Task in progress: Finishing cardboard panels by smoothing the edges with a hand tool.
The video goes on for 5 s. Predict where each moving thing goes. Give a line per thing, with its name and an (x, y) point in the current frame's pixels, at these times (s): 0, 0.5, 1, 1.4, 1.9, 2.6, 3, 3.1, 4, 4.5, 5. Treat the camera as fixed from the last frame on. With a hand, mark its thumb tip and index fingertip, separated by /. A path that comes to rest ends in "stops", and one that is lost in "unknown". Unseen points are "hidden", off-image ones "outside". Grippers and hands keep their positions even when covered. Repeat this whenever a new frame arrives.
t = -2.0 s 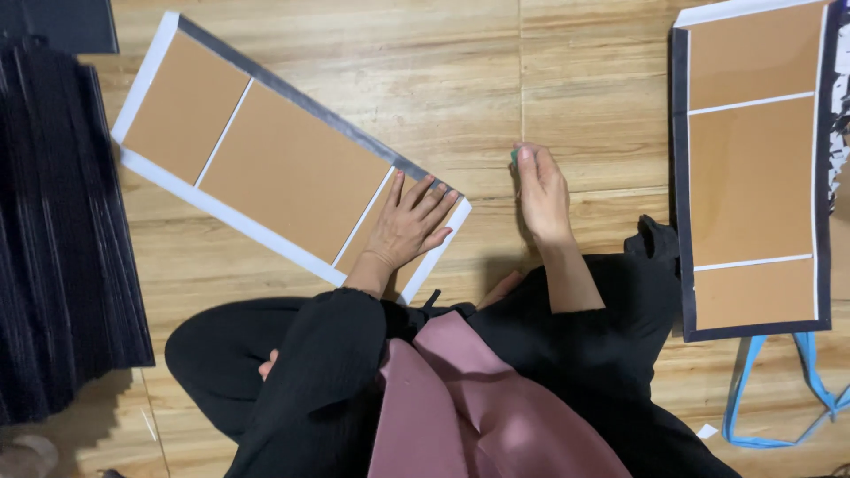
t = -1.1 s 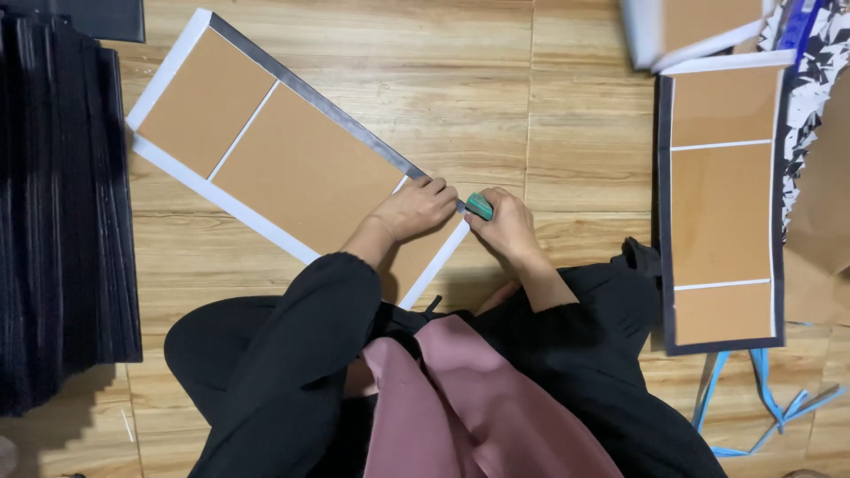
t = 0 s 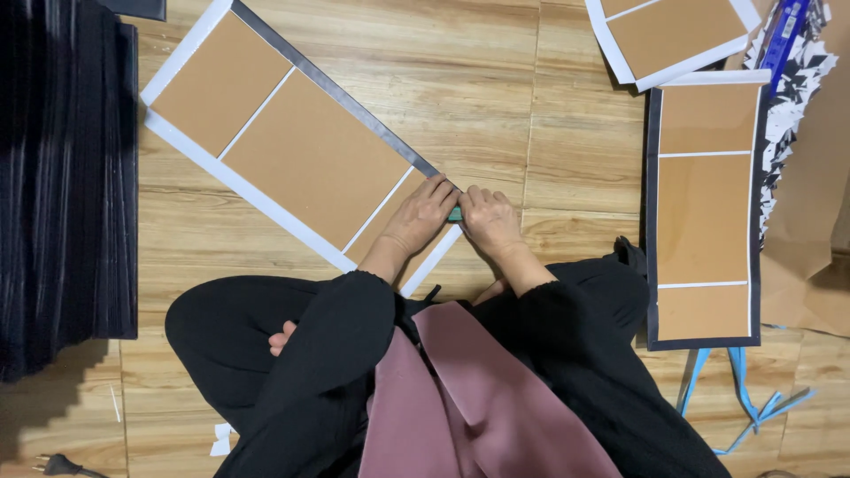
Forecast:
three-section cardboard panel with black and white edging: (308, 157) (312, 161) (314, 150) (312, 154) (306, 155) (308, 138) (306, 164) stops
small green smoothing tool: (456, 214) (460, 215) (486, 176) (481, 218) (553, 184) (547, 184) (513, 185) (509, 179) (458, 211) (453, 217) (448, 236)
left hand: (450, 201)/(456, 193) (446, 214)/(459, 191) (450, 211)/(454, 199) (453, 221)/(462, 187) (445, 212)/(464, 195) (450, 188)/(473, 172) (447, 213)/(454, 207) (442, 218)/(455, 207) (431, 211)/(450, 190) (442, 212)/(442, 192) (443, 217)/(435, 212)
right hand: (464, 212)/(467, 204) (463, 222)/(468, 204) (489, 188)/(484, 175) (489, 219)/(484, 210) (557, 192)/(549, 184) (550, 190)/(542, 183) (515, 186)/(508, 174) (511, 184)/(505, 172) (450, 223)/(453, 199) (449, 224)/(453, 213) (451, 226)/(456, 223)

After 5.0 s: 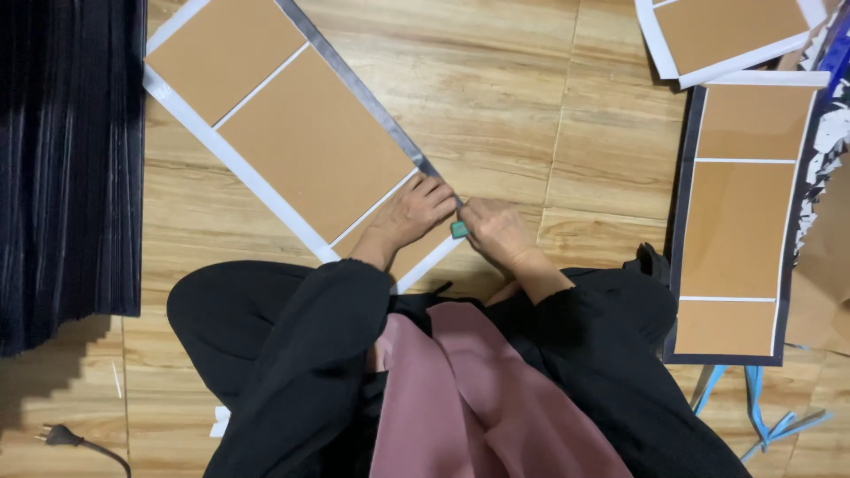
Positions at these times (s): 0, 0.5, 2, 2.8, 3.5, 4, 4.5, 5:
small green smoothing tool: (460, 230) (467, 240) (434, 188) (412, 139) (471, 224) (454, 220) (419, 137) (413, 175)
left hand: (456, 211)/(447, 205) (449, 220)/(442, 210) (440, 218)/(434, 213) (439, 219)/(438, 214) (442, 219)/(436, 217) (418, 192)/(434, 156) (378, 165)/(362, 118) (366, 168)/(348, 116)
right hand: (463, 219)/(468, 217) (464, 242)/(465, 220) (436, 188)/(439, 180) (420, 150)/(420, 143) (473, 232)/(480, 225) (456, 223)/(460, 218) (420, 151)/(425, 134) (419, 181)/(418, 171)

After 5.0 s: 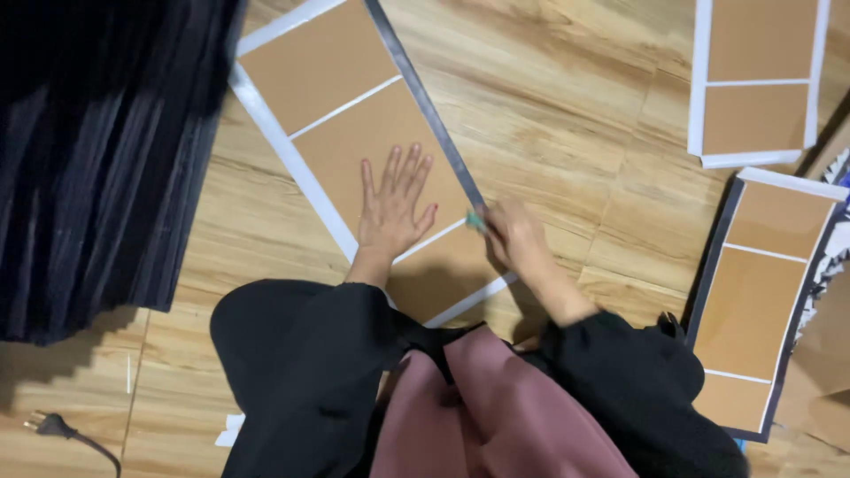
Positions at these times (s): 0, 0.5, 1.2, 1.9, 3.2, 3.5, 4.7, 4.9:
three-section cardboard panel with black and white edging: (377, 170) (377, 168) (379, 174) (512, 12) (410, 183) (404, 187) (402, 200) (400, 201)
small green smoothing tool: (475, 220) (385, 14) (582, 270) (580, 278) (534, 250) (515, 268) (554, 180) (482, 189)
left hand: (433, 206)/(428, 155) (432, 201)/(407, 144) (473, 227)/(488, 207) outside (441, 206)/(480, 165) (442, 197)/(473, 168) (430, 247)/(463, 173) (428, 245)/(455, 168)
right hand: (480, 227)/(481, 217) (398, 24)/(402, 19) (573, 280)/(593, 265) (626, 245)/(590, 225) (524, 263)/(528, 228) (512, 280)/(522, 235) (553, 179)/(560, 168) (487, 200)/(482, 186)

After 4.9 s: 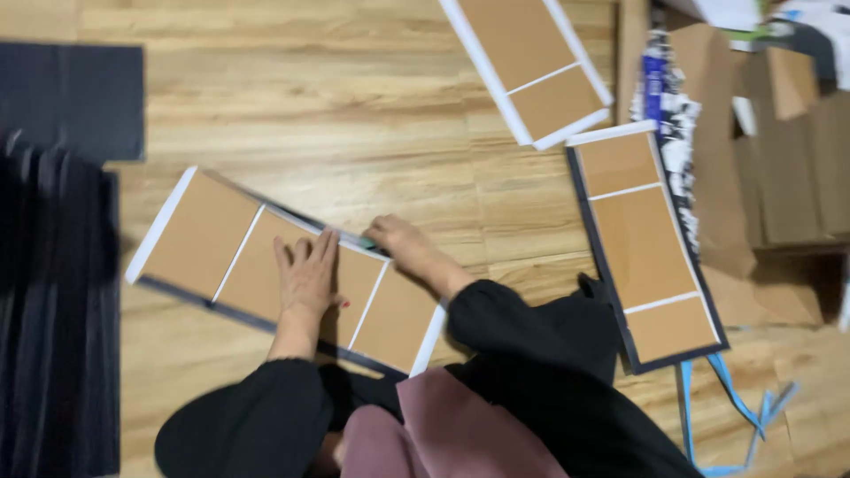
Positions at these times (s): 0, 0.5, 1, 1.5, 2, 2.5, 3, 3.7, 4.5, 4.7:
small green smoothing tool: (368, 242) (426, 276) (412, 276) (445, 303) (437, 271) (365, 263) (340, 232) (312, 236) (344, 241) (415, 259)
left hand: (342, 305)/(335, 234) (341, 300)/(332, 234) (343, 296)/(333, 236) (340, 312)/(331, 243) (336, 315)/(329, 237) (321, 283)/(323, 228) (310, 291)/(287, 208) (317, 308)/(276, 233) stops
right hand: (376, 248)/(368, 239) (430, 277)/(425, 270) (419, 277)/(416, 274) (453, 307)/(447, 296) (437, 279)/(435, 268) (357, 284)/(347, 244) (330, 231)/(338, 227) (322, 246)/(316, 239) (352, 244)/(349, 235) (416, 259)/(410, 252)

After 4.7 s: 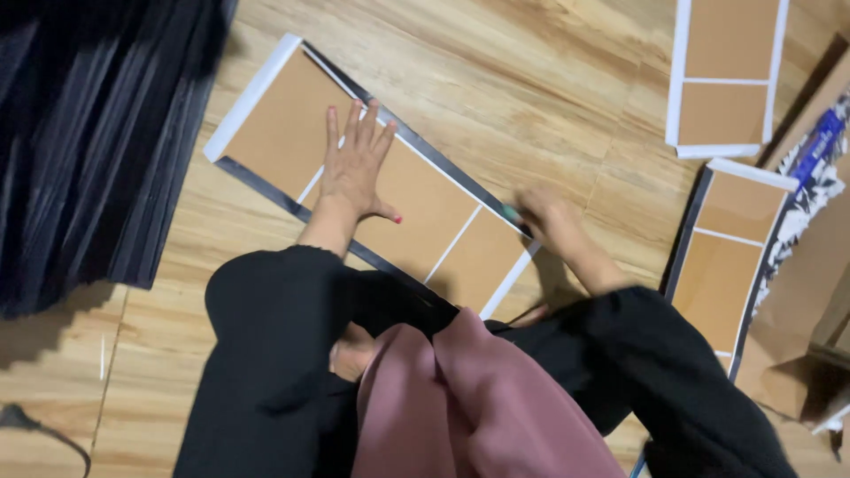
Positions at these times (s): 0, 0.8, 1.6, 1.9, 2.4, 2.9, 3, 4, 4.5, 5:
small green smoothing tool: (513, 214) (450, 169) (368, 126) (308, 35) (323, 76) (355, 107) (361, 110) (358, 61) (369, 105) (385, 120)
left hand: (400, 221)/(393, 124) (361, 191)/(354, 81) (362, 192)/(333, 86) (360, 191)/(335, 92) (360, 184)/(309, 85) (363, 182)/(298, 73) (362, 187)/(298, 77) (363, 185)/(294, 73) (363, 186)/(300, 73) (363, 185)/(310, 73)
right hand: (513, 214)/(511, 205) (443, 176)/(449, 159) (372, 131)/(371, 118) (318, 45)/(319, 24) (327, 81)/(323, 58) (363, 102)/(365, 100) (366, 103)/(367, 90) (354, 74)/(365, 53) (369, 120)/(375, 104) (387, 130)/(393, 117)

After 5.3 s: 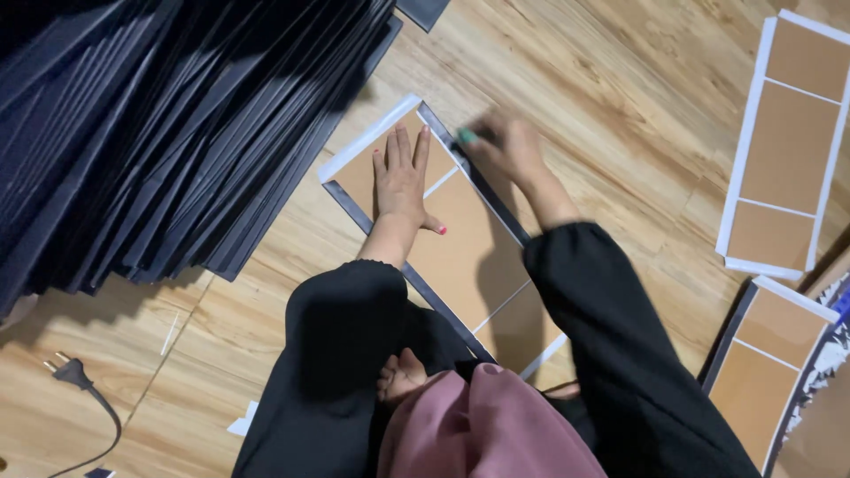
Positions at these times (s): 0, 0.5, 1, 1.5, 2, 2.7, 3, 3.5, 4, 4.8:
three-section cardboard panel with black and white edging: (454, 248) (469, 244) (463, 248) (464, 248) (463, 245) (449, 234) (450, 226) (458, 228) (460, 234) (451, 231)
small green smoothing tool: (466, 137) (549, 288) (508, 216) (597, 310) (620, 304) (578, 286) (586, 294) (622, 283) (592, 218) (564, 329)
left hand: (440, 232)/(423, 129) (442, 230)/(431, 139) (472, 273)/(495, 208) (475, 291)/(491, 207) (543, 271)/(564, 256) (535, 243)/(597, 222) (542, 260)/(579, 255) (560, 308)/(592, 252) (555, 306)/(579, 261) (545, 305)/(573, 260)
right hand: (465, 150)/(470, 136) (548, 291)/(548, 277) (514, 225)/(513, 212) (597, 317)/(603, 305) (612, 311)/(614, 300) (562, 286)/(579, 273) (582, 294)/(588, 271) (613, 275)/(616, 264) (587, 228)/(599, 215) (565, 331)/(572, 326)

